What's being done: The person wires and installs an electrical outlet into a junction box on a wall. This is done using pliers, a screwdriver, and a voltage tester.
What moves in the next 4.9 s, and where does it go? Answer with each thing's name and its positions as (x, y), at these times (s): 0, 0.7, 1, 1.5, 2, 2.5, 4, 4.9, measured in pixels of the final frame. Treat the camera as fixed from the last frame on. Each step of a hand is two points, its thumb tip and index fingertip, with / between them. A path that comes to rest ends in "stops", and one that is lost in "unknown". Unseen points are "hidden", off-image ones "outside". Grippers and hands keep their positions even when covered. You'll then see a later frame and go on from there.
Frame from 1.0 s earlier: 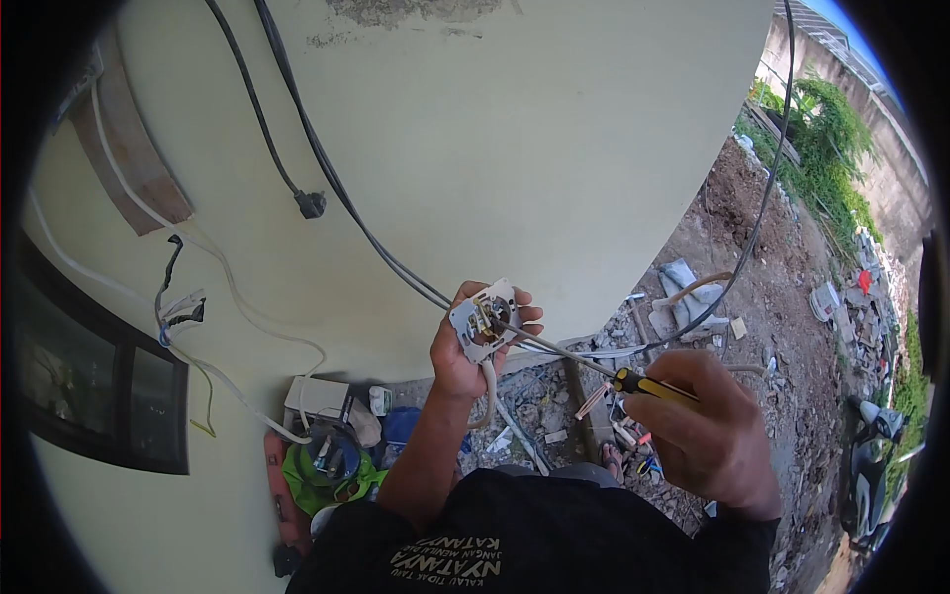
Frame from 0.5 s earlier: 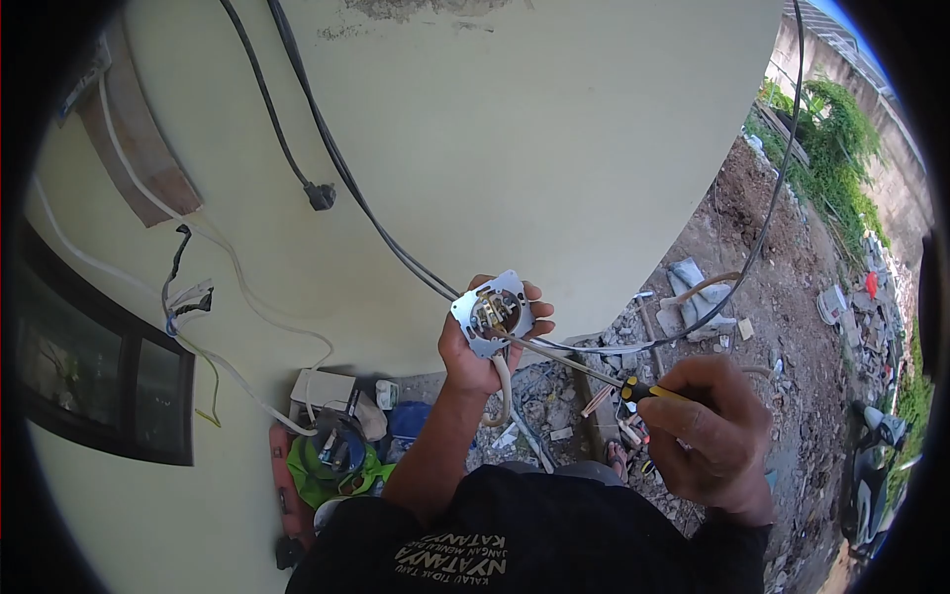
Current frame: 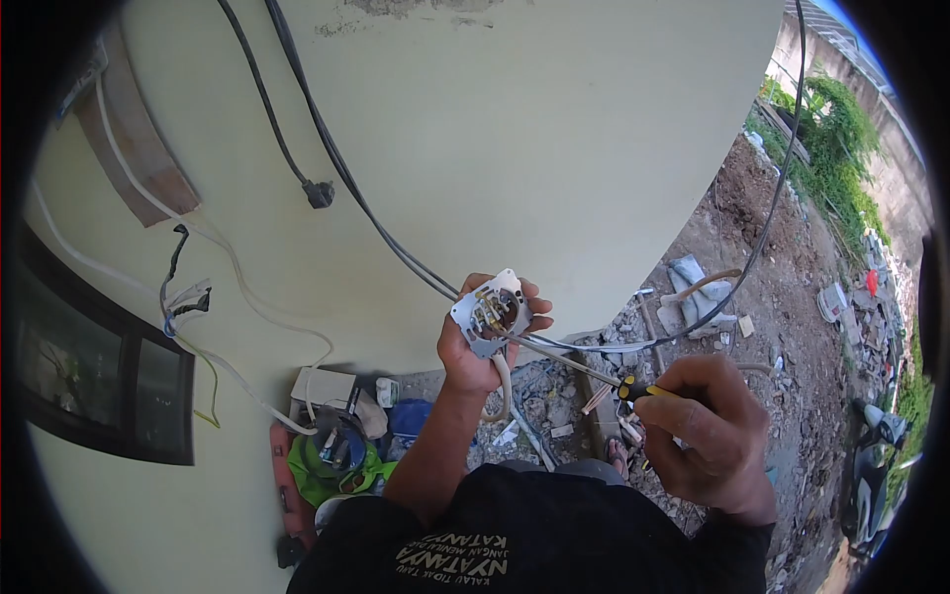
metal-framed electrical outlet: (491, 312) (490, 312) (486, 313) (509, 316) (501, 316) (501, 318) (476, 313) (451, 295)
yellow and black screwdriver: (613, 382) (609, 380) (602, 384) (614, 377) (600, 380) (598, 385) (633, 370) (584, 350)
short white cable piece: (506, 389) (504, 388) (496, 382) (511, 391) (512, 395) (516, 397) (511, 392) (564, 411)
left hand: (445, 300)/(495, 281) (446, 302)/(492, 285) (448, 310)/(489, 284) (469, 298)/(517, 285) (465, 301)/(507, 288) (464, 304)/(507, 290) (434, 306)/(484, 278) (409, 293)/(454, 273)
right hand: (651, 417)/(645, 405) (649, 412)/(646, 394) (631, 417)/(645, 381) (647, 424)/(645, 391) (643, 433)/(644, 391) (622, 444)/(626, 408) (658, 401)/(666, 359) (567, 379)/(576, 375)

